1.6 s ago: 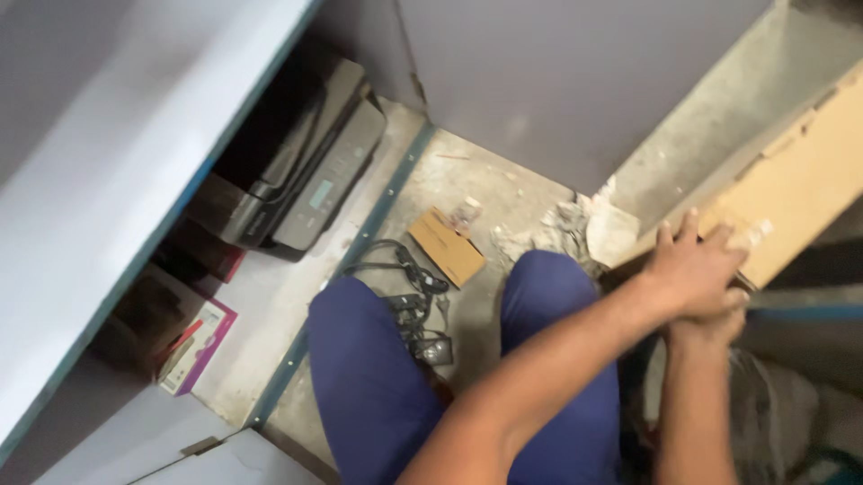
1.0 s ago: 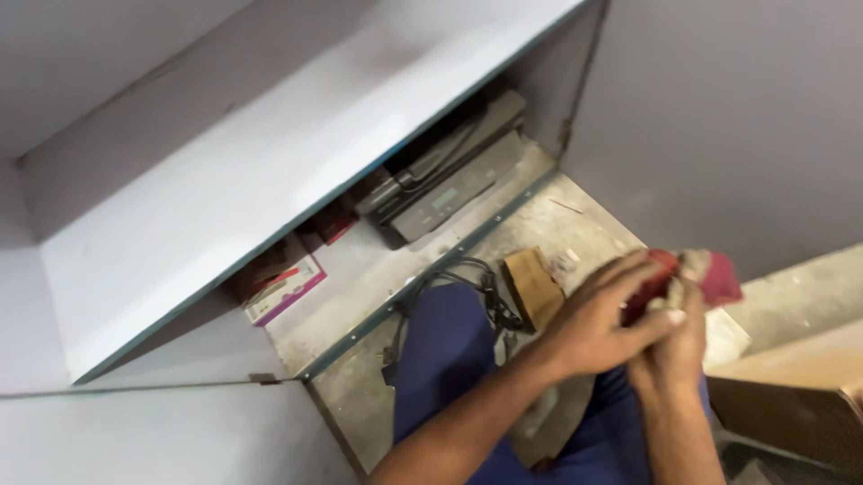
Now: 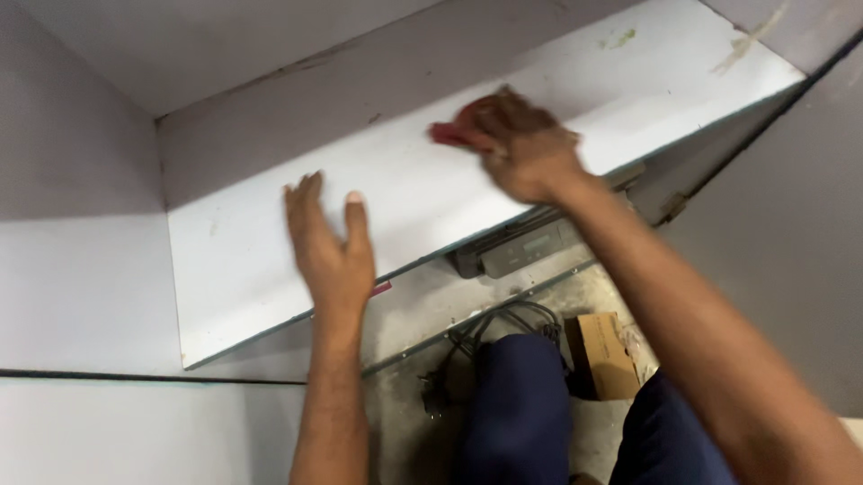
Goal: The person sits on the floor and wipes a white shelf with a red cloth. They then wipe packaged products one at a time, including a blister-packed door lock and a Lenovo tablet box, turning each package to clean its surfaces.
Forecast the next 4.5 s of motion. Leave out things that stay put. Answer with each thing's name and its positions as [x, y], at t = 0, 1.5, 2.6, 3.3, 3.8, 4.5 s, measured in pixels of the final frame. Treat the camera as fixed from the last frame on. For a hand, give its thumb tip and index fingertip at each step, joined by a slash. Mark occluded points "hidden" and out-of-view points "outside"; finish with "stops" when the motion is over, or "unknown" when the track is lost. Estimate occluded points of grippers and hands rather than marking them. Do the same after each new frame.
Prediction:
red and beige cloth: [479, 124] [205, 335] [141, 115] [351, 7] outside outside
left hand: [355, 202]/[318, 180] [280, 265]/[204, 276] [180, 49]/[100, 54] outside outside outside
right hand: [484, 152]/[442, 128] [251, 322]/[229, 303] [183, 143]/[142, 106] [373, 58]/[342, 12] outside [610, 23]/outside

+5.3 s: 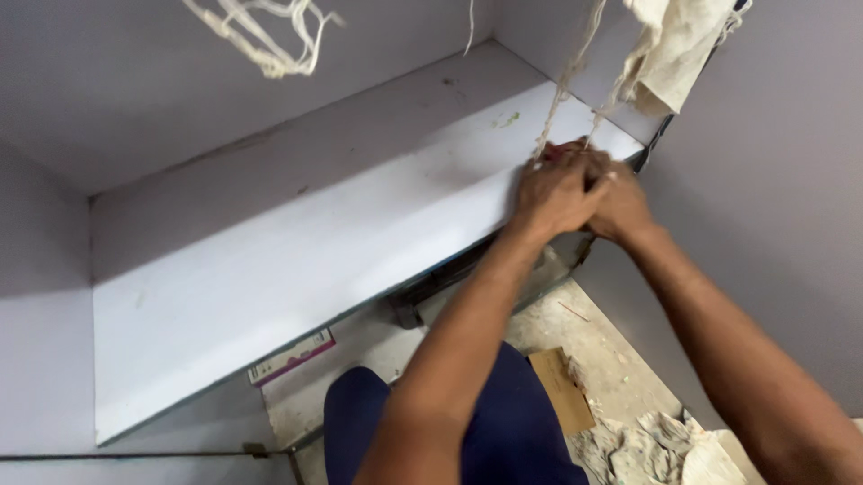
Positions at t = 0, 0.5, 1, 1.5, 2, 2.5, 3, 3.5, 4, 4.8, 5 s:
red and beige cloth: [569, 152] [408, 241] [357, 279] [422, 184] [438, 136] [586, 125] [408, 217] [150, 363] [375, 259] [432, 218] [425, 216]
left hand: [610, 180]/[584, 154] [425, 258]/[401, 238] [334, 276]/[319, 247] [387, 175]/[357, 159] [460, 135]/[447, 136] [631, 153]/[599, 120] [411, 263]/[414, 251] [177, 355]/[129, 356] [278, 347]/[283, 352] [281, 324]/[304, 330] [279, 318]/[307, 324]
right hand: [567, 199]/[571, 150] [410, 261]/[400, 239] [357, 245]/[339, 255] [387, 231]/[384, 194] [418, 169]/[414, 141] [562, 148]/[561, 108] [412, 286]/[383, 238] [129, 418]/[109, 387] [377, 291]/[367, 280] [447, 249]/[410, 229] [453, 253]/[413, 229]

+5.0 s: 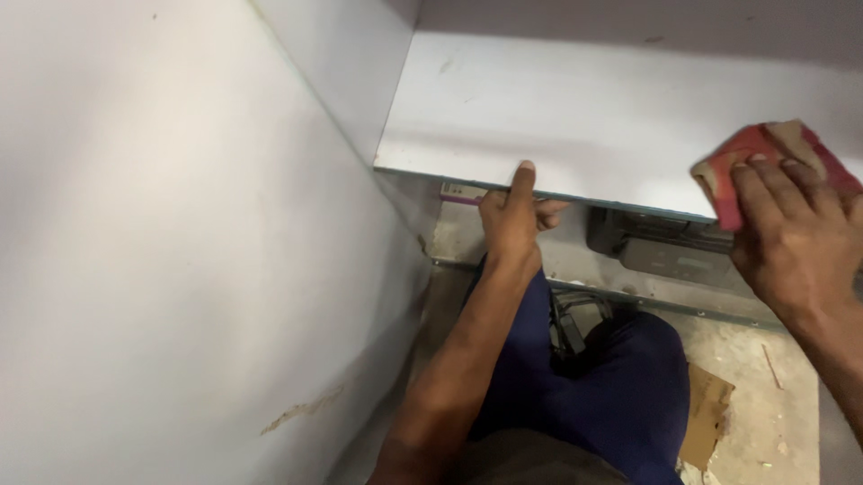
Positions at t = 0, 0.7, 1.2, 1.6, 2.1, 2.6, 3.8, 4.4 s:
red and beige cloth: [771, 164] [764, 177] [501, 122] [459, 46] outside outside [460, 20] [501, 65]
left hand: [529, 165]/[545, 188] [523, 166]/[537, 189] [476, 147]/[452, 126] [461, 101]/[431, 72] [478, 87]/[450, 72] [473, 92]/[446, 78] [451, 96]/[434, 75] [400, 125]/[380, 88]
right hand: [757, 228]/[742, 170] [688, 233]/[714, 163] [461, 196]/[446, 153] [418, 108]/[407, 67] outside outside [419, 55]/[411, 40] [457, 57]/[450, 44]

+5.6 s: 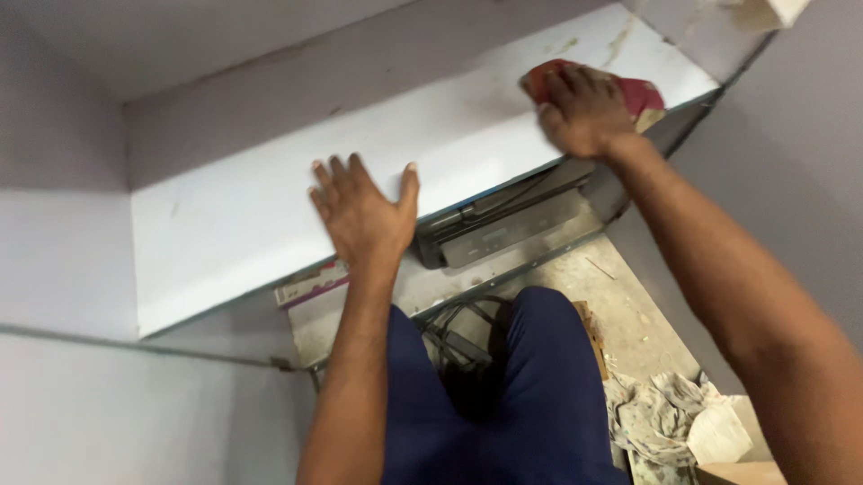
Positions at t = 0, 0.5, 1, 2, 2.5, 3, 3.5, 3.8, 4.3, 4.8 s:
red and beige cloth: [596, 92] [656, 88] [521, 150] [551, 111] [478, 154] [421, 172] [446, 163] [449, 163] [447, 162] [460, 286]
red blister-packed door lock: hidden hidden hidden hidden hidden hidden hidden hidden [345, 292] [494, 336]
left hand: [410, 174]/[350, 160] [407, 179]/[346, 163] [403, 180]/[342, 163] [404, 168]/[359, 144] [422, 192]/[406, 167] [398, 176]/[402, 160] [309, 283]/[319, 279] [263, 245]/[279, 238] [335, 299]/[333, 288] [440, 317]/[443, 289]
right hand: [545, 106]/[553, 72] [615, 95]/[622, 62] [482, 178]/[478, 144] [505, 136]/[492, 108] [434, 197]/[415, 166] [422, 192]/[417, 156] [414, 203]/[414, 159] [417, 207]/[415, 158] [423, 185]/[420, 157] [442, 296]/[434, 262]

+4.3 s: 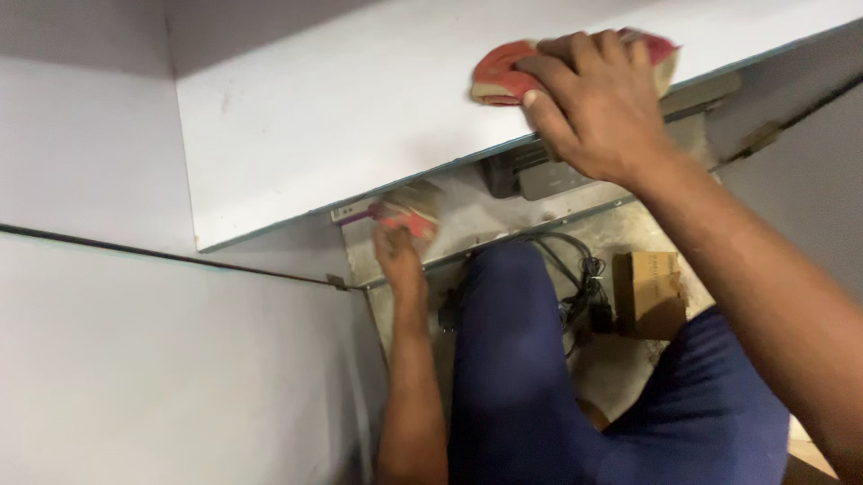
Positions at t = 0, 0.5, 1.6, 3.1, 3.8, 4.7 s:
red and beige cloth: [566, 67] [560, 231] [782, 251] [850, 206] [826, 180] [670, 291]
red blister-packed door lock: [409, 216] [579, 287] [679, 292] [672, 279] [673, 283] [640, 221]
left hand: [397, 222]/[395, 210] [519, 258]/[525, 227] [632, 242]/[698, 231] [647, 217]/[726, 218] [658, 218]/[722, 223] [602, 161]/[686, 185]
right hand: [530, 98]/[529, 59] [537, 241]/[533, 199] [787, 284]/[795, 232] [830, 215]/outside [829, 201]/[855, 170] [642, 320]/[664, 286]

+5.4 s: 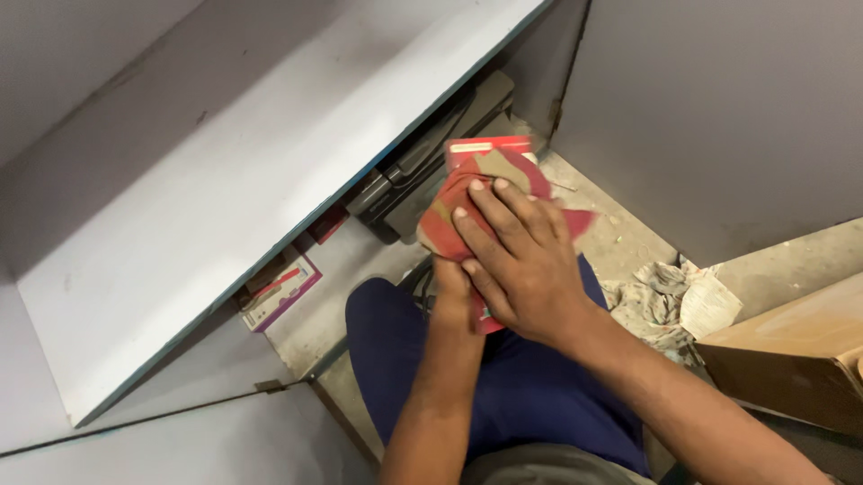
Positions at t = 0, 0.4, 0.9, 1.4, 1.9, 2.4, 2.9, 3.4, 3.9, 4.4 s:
red and beige cloth: [492, 202] [516, 203] [499, 273] [528, 235] [448, 282] [515, 196] [499, 196] [583, 205] [659, 159] [593, 251]
red blister-packed door lock: [494, 222] [484, 238] [466, 222] [534, 270] [557, 276] [525, 288] [523, 283] [549, 288] [595, 282] [543, 218]
left hand: [450, 206]/[480, 182] [445, 209]/[487, 176] [426, 204]/[477, 167] [496, 226]/[507, 188] [541, 290]/[540, 244] [492, 254]/[531, 238] [484, 240]/[523, 219] [520, 244]/[553, 235] [573, 241]/[587, 236] [497, 200]/[535, 190]
right hand: [487, 254]/[477, 209] [529, 232]/[530, 195] [506, 296]/[503, 269] [524, 270]/[516, 243] [461, 313]/[437, 283] [546, 224]/[544, 181] [523, 238]/[520, 191] [599, 236]/[598, 194] [649, 215]/[669, 167] [604, 267]/[604, 241]

